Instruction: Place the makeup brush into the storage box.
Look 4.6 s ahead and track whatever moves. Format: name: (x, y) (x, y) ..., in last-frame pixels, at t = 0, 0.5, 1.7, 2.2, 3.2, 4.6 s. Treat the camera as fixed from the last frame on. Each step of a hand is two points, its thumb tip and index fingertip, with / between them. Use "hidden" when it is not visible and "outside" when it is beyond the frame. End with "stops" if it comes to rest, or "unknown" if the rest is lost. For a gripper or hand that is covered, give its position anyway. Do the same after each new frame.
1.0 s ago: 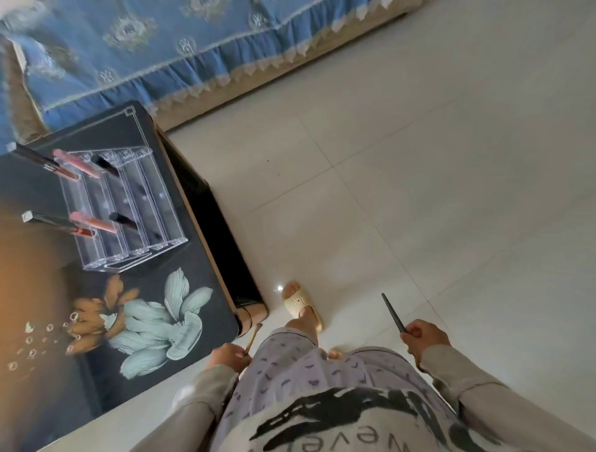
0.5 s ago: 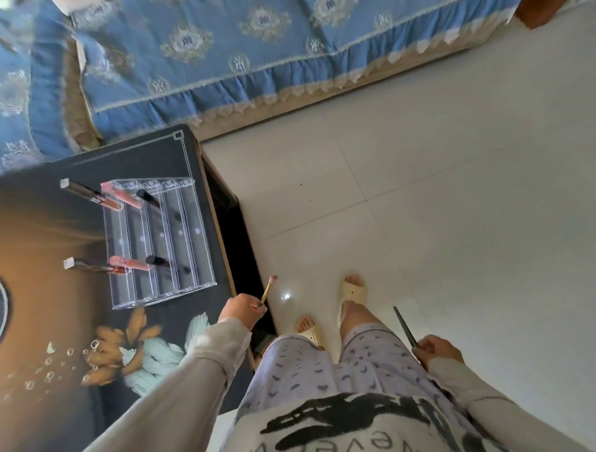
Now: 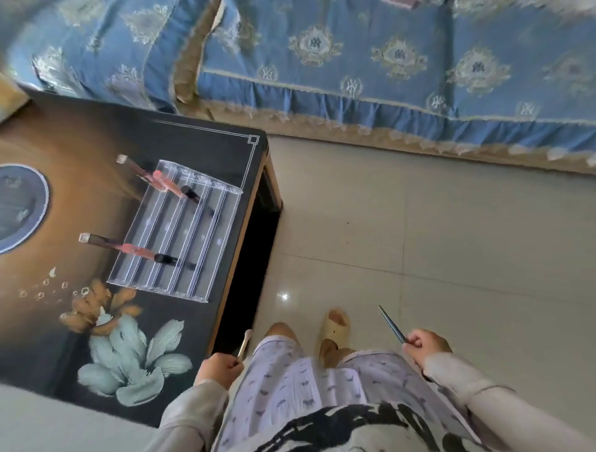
large dark-handled makeup brush: (397, 330) (362, 249) (213, 215) (208, 219) (199, 226) (199, 226)
small gold makeup brush: (243, 348) (230, 312) (246, 303) (258, 315) (219, 247) (219, 215)
left hand: (238, 366)/(238, 376) (232, 330)/(232, 335) (256, 310)/(267, 309) (270, 321)/(277, 317) (215, 262)/(222, 264) (219, 228)/(215, 221)
right hand: (404, 346)/(407, 349) (372, 263)/(375, 261) (214, 203)/(216, 205) (202, 215)/(198, 223) (271, 180)/(264, 185) (298, 189)/(299, 193)

